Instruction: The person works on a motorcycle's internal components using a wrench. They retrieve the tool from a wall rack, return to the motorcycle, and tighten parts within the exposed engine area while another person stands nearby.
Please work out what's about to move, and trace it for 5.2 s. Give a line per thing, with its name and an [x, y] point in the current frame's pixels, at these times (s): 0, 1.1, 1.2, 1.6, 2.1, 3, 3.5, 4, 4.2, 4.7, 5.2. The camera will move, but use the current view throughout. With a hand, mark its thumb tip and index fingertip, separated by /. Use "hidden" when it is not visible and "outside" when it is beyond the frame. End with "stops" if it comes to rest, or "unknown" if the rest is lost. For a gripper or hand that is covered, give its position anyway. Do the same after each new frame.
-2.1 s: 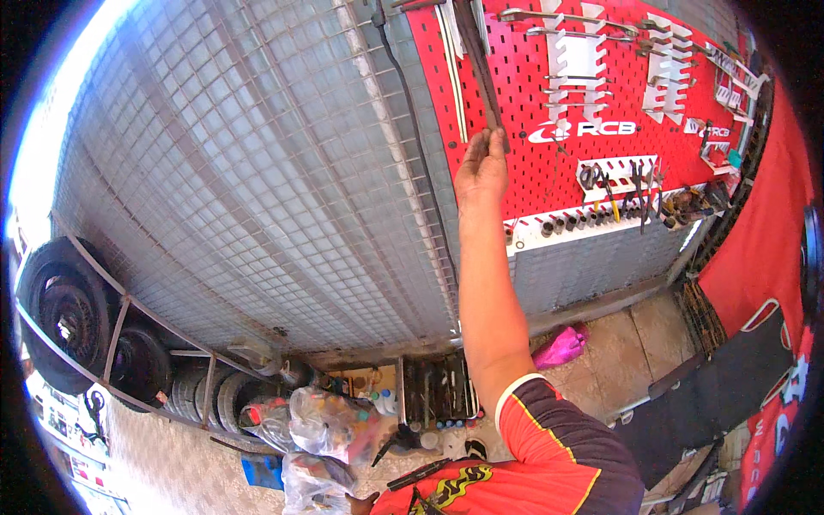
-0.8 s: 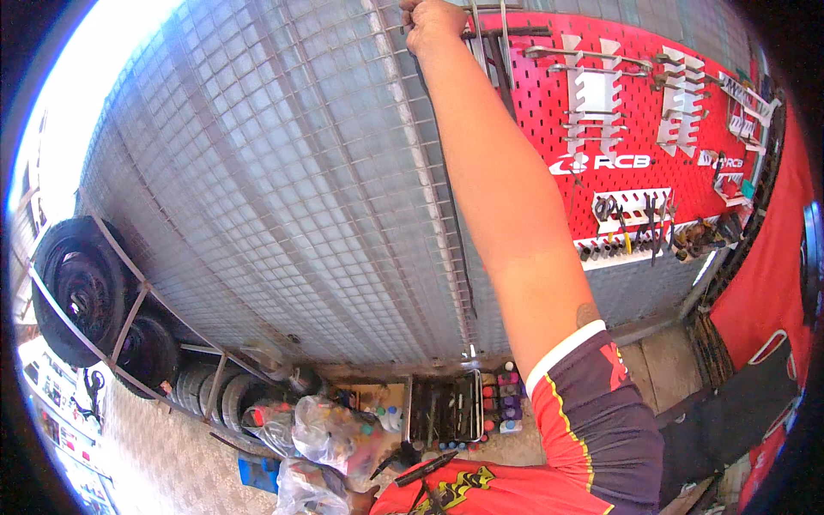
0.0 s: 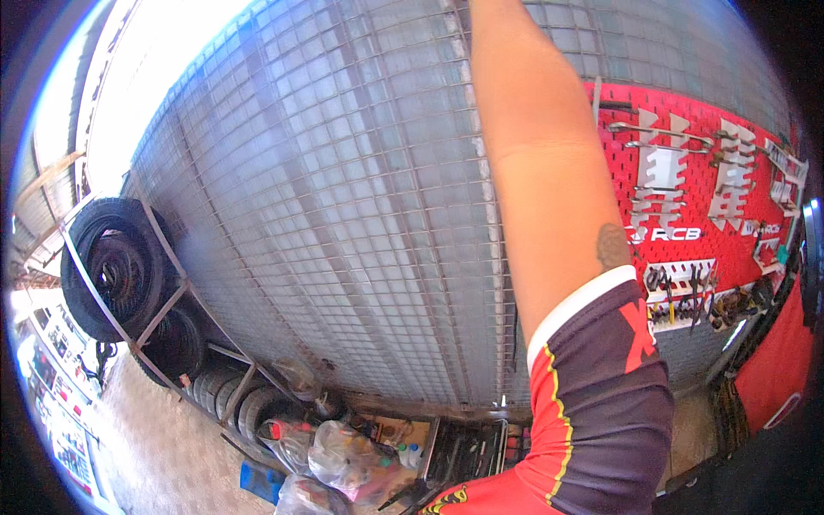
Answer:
metal T-handle socket wrench: hidden outside outside outside outside [142, 474] [130, 446] [121, 421] [119, 413] [114, 395] [114, 380]
left hand: [379, 485]/[340, 478] outside outside outside outside outside [145, 507]/outside [131, 480]/[134, 490] [129, 473]/[132, 483] [117, 439]/[118, 446] [113, 426]/[116, 435]
right hand: [431, 5]/[437, 13] outside outside outside outside [210, 492]/[214, 491] [130, 444]/[134, 445] [152, 442]/[156, 442] [147, 433]/[151, 431] [114, 393]/[117, 394] [131, 397]/[133, 397]

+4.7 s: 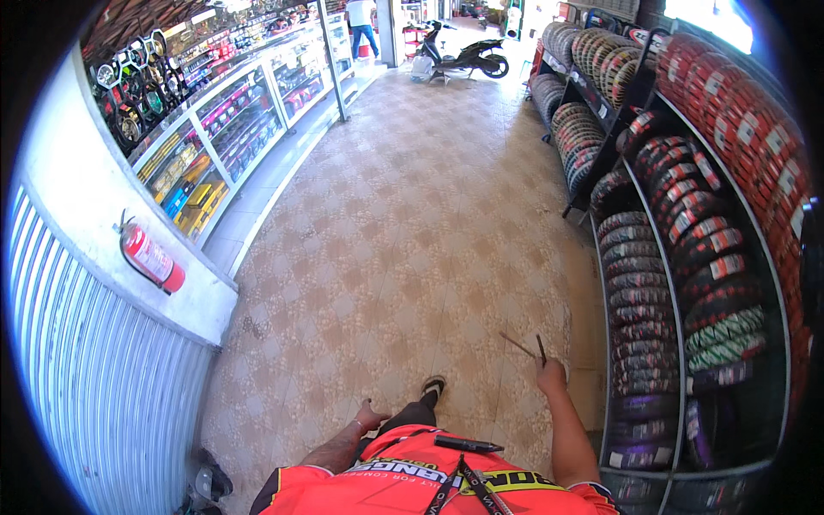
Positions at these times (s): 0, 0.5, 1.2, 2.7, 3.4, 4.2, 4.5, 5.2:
metal T-handle socket wrench: [529, 353] [548, 241] [552, 159] [512, 66] [503, 53] [504, 42] [501, 36] [490, 33]
left hand: [390, 418]/[368, 401] [413, 320]/[390, 320] [467, 189]/[448, 192] [490, 93]/[479, 96] [502, 63]/[500, 64] [505, 52]/[504, 53] [503, 46]/[501, 47] [494, 42]/[493, 43]
right hand: [539, 363]/[542, 371] [542, 355]/[546, 363] [557, 164]/[560, 169] [515, 65]/[518, 68] [507, 43]/[508, 45] [507, 33]/[507, 34] [503, 27]/[503, 28] [490, 25]/[490, 26]

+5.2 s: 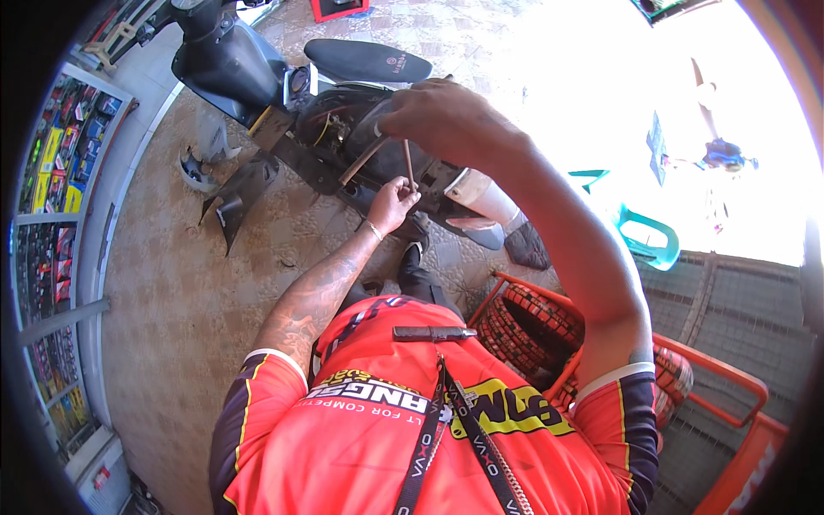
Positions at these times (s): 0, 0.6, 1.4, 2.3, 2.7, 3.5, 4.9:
metal T-handle socket wrench: [406, 152] [397, 148] [410, 180] [405, 150] [415, 139] [385, 130] [365, 141]
right hand: [407, 132]/[402, 131] [403, 117]/[393, 116] [387, 118]/[363, 97] [396, 102]/[380, 110] [383, 126]/[376, 113] [377, 101]/[363, 97] [380, 136]/[371, 127]

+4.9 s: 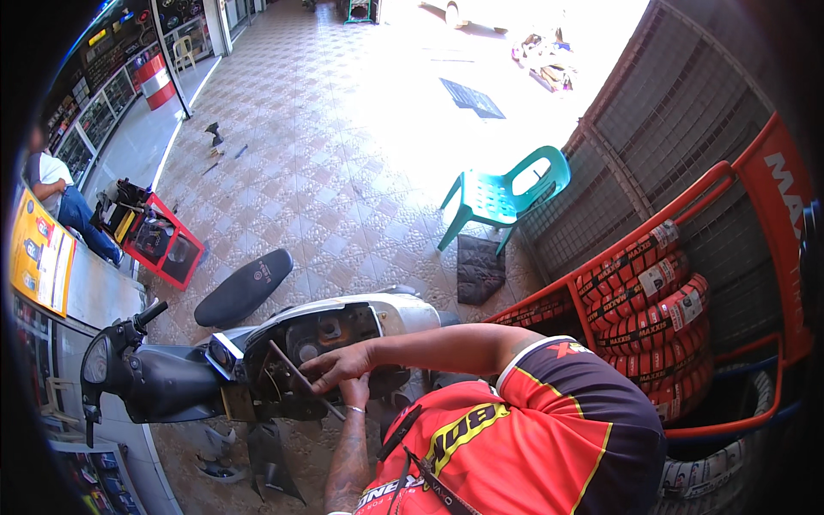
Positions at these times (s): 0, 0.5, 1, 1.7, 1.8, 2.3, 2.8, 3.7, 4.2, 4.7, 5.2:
metal T-handle socket wrench: [306, 379] [293, 339] [295, 369] [290, 367] [293, 360] [330, 367] [288, 360] [280, 378] [333, 382] [309, 376] [308, 380]
right hand: [313, 387]/[301, 382] [303, 384]/[285, 373] [291, 373]/[279, 374] [286, 379]/[275, 377] [297, 372]/[279, 363] [294, 384]/[297, 383] [305, 380]/[284, 373] [306, 409]/[287, 407] [308, 405]/[306, 406] [302, 388]/[284, 378] [318, 392]/[306, 388]

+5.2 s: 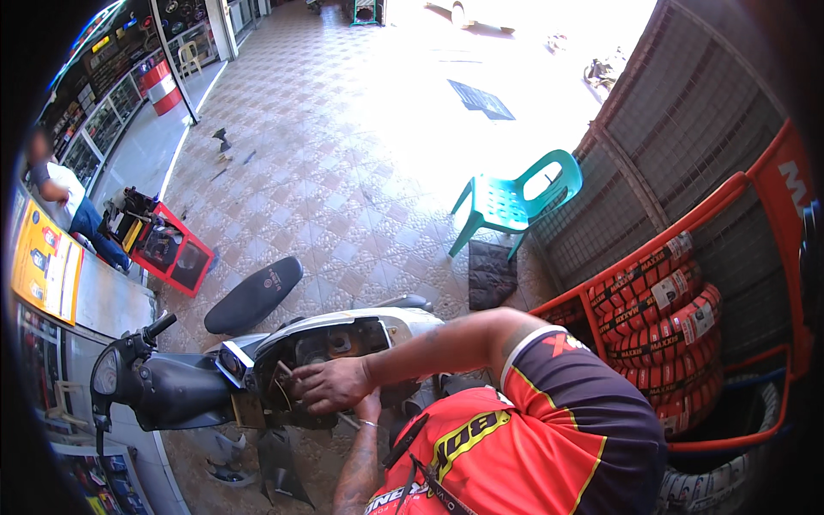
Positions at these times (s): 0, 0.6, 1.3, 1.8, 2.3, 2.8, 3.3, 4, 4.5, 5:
metal T-handle socket wrench: [318, 395] [309, 374] [307, 390] [314, 371] [323, 404] [335, 404] [323, 357] [322, 400] [324, 403] [290, 326]
left hand: [380, 384]/[368, 377] [380, 383]/[373, 380] [378, 385]/[371, 382] [379, 386]/[372, 383] [381, 387]/[376, 383] [381, 387]/[377, 382] [381, 384]/[375, 382] [381, 384]/[371, 378] [380, 379]/[374, 378] [358, 335]/[352, 332]
right hand: [327, 411]/[315, 407] [292, 386]/[286, 387] [321, 398]/[297, 391] [308, 393]/[296, 391] [337, 419]/[326, 412] [344, 410]/[338, 402] [346, 384]/[345, 379] [333, 432]/[332, 414] [330, 402]/[330, 398] [289, 341]/[288, 340]

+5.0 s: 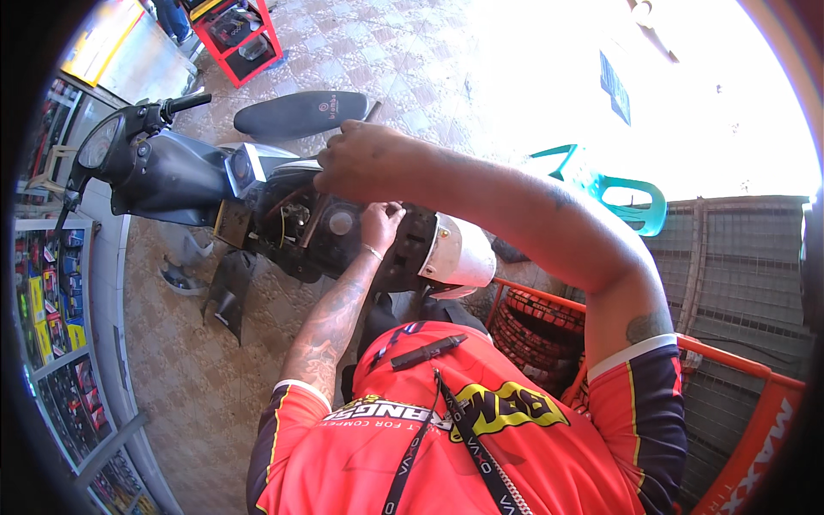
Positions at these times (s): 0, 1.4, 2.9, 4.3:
metal T-handle socket wrench: [345, 167] [345, 174] [350, 198] [339, 179]
right hand: [348, 190]/[345, 186] [365, 210]/[350, 204] [368, 183]/[357, 165] [353, 207]/[339, 194]

